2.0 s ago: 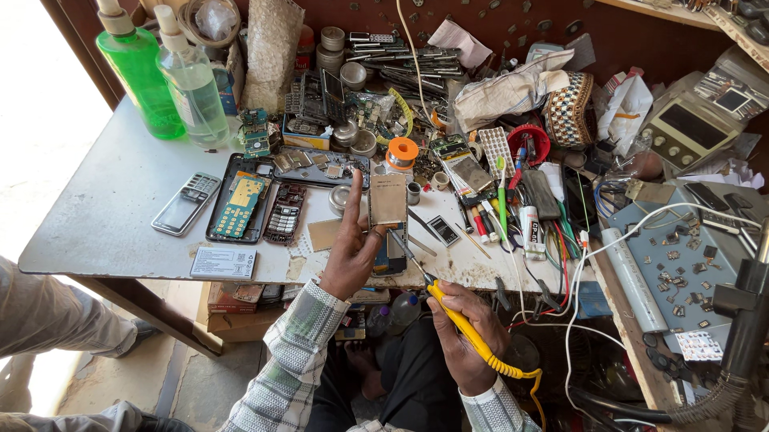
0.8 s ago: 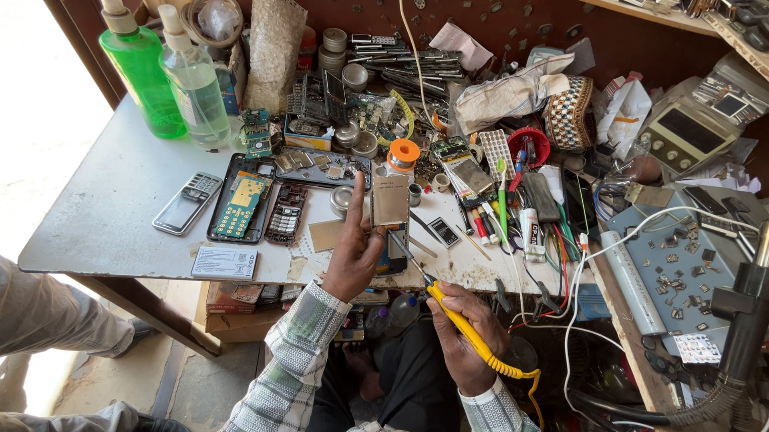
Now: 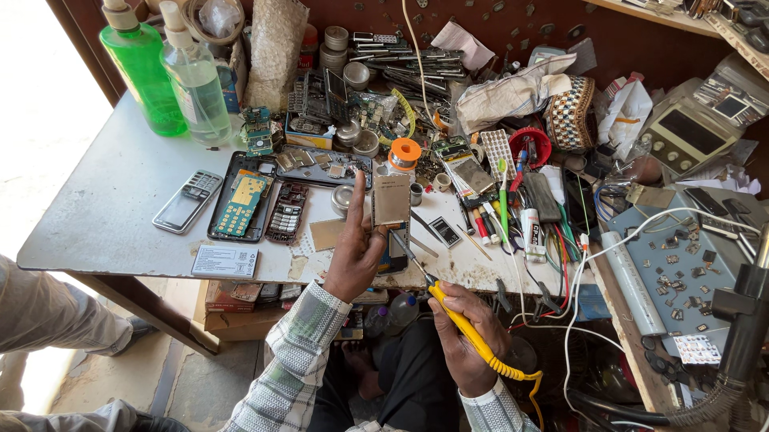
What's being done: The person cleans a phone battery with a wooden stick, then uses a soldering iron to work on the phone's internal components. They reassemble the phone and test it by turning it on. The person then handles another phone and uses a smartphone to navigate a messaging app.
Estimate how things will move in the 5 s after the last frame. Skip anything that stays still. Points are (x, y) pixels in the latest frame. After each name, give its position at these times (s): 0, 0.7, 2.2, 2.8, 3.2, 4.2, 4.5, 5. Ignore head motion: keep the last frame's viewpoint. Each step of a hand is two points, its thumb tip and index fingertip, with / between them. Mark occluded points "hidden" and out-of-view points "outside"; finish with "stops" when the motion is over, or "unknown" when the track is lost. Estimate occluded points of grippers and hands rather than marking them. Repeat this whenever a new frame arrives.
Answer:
yellow soldering iron: (459, 317) (460, 316) (464, 317) (466, 317) (510, 320) (500, 269) (525, 261) (532, 250)
opened white keypad phone: (390, 223) (391, 224) (388, 223) (388, 224) (384, 225) (407, 230) (420, 252) (432, 289)
left hand: (379, 232)/(357, 174) (379, 233)/(357, 175) (378, 233)/(353, 172) (379, 231)/(351, 175) (373, 227)/(347, 179) (395, 237)/(388, 210) (336, 231)/(393, 228) (412, 302)/(432, 288)
right hand: (434, 306)/(450, 300) (436, 306)/(453, 300) (441, 305)/(458, 299) (445, 305)/(464, 299) (492, 309)/(518, 307) (458, 262)/(493, 237) (478, 254)/(509, 223) (507, 246)/(510, 224)

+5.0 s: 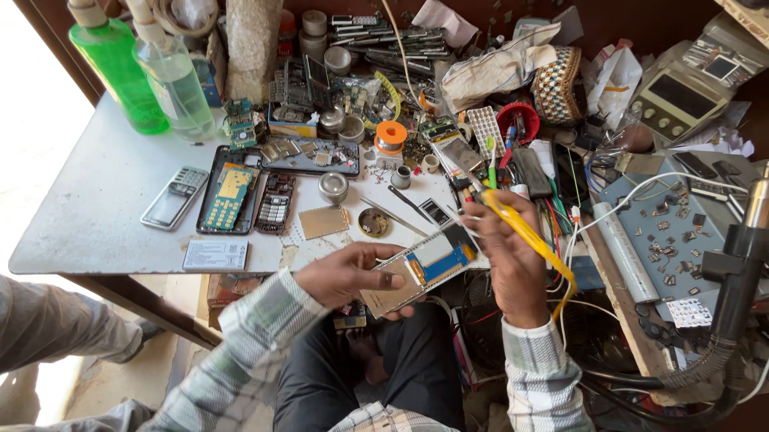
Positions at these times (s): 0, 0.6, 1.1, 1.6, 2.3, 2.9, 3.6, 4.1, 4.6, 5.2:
yellow soldering iron: (517, 223) (532, 294) (466, 300) stops
opened white keypad phone: (419, 269) (397, 205) stops
left hand: (400, 282)/(421, 268) (401, 222)/(390, 187) stops
right hand: (491, 220)/(494, 199) (512, 282)/(524, 268) (444, 287)/(458, 275) stops

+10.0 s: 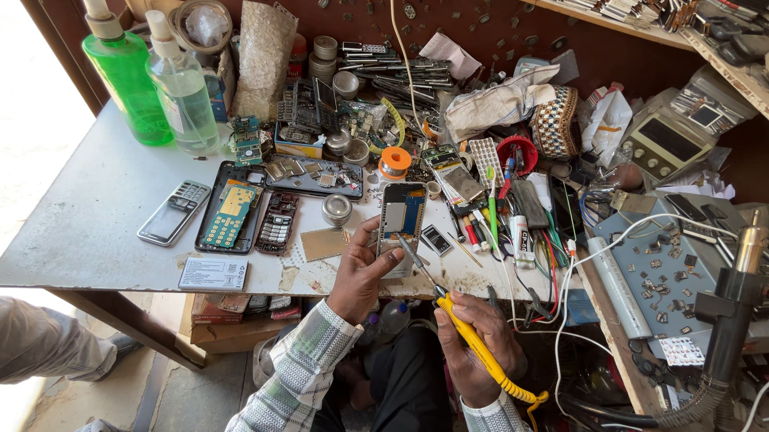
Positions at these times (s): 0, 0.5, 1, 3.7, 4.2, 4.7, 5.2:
yellow soldering iron: (465, 330) (463, 330) (470, 338) outside outside hidden hidden
opened white keypad phone: (400, 229) (399, 229) (397, 228) hidden (367, 231) (409, 247) (395, 253)
right hand: (441, 316)/(461, 309) (440, 318)/(459, 310) (445, 323)/(466, 319) outside outside (653, 382)/(694, 396) (414, 314)/(413, 304)

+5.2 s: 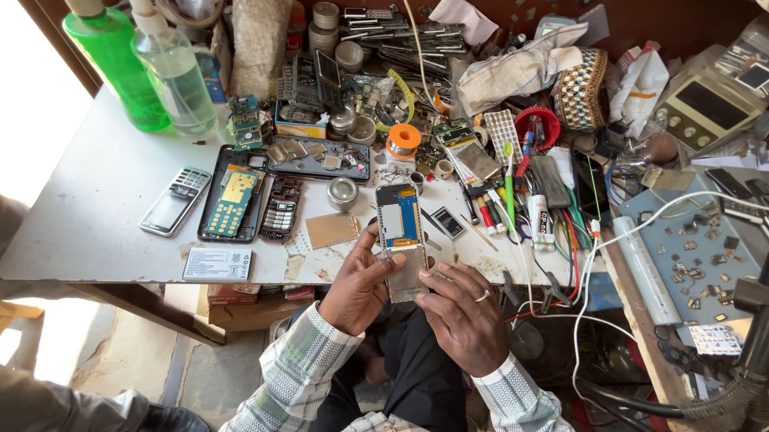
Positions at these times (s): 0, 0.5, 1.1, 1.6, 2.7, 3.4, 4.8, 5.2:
opened white keypad phone: (402, 241) (406, 261) (400, 313) (376, 320) (304, 254) (352, 254) (393, 239) (395, 240)
flat phone battery: (217, 263) (217, 263) (217, 263) (217, 263) (393, 242) (355, 254) hidden hidden
left hand: (398, 259)/(393, 222) (365, 247)/(405, 242) (413, 321)/(403, 276) (384, 351)/(364, 315) (269, 258)/(311, 233) (324, 257)/(360, 239) (390, 269)/(351, 204) (391, 270)/(354, 206)
right hand: (424, 304)/(422, 295) (441, 257)/(447, 244) (422, 281)/(429, 237) (426, 256)/(427, 232) (399, 251)/(392, 241) (361, 298)/(356, 251) (405, 265)/(404, 233) (405, 264)/(403, 234)

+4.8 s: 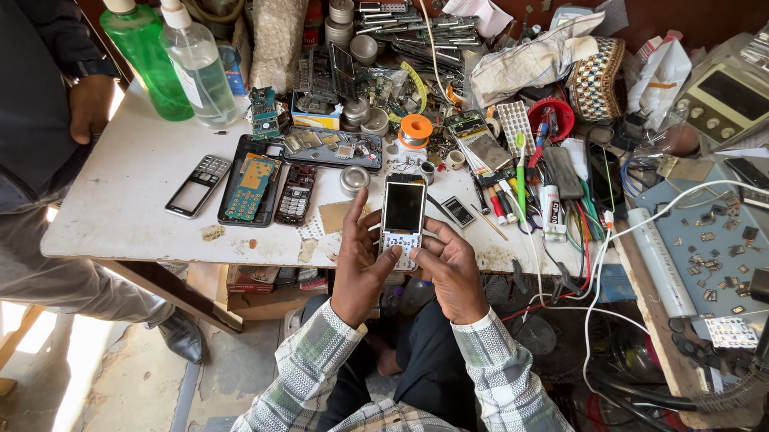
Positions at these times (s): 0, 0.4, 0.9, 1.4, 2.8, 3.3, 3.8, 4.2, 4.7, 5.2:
opened white keypad phone: (402, 223) (404, 224) (402, 223) (403, 223) (403, 224) (403, 224) (400, 225) (391, 228) (295, 214) (149, 209)
left hand: (398, 251)/(362, 188) (399, 252)/(365, 190) (401, 251)/(372, 194) (401, 251)/(374, 195) (400, 252)/(373, 195) (400, 252)/(374, 195) (399, 247)/(373, 195) (389, 233)/(362, 197) (292, 224)/(247, 193) (137, 215)/(79, 204)

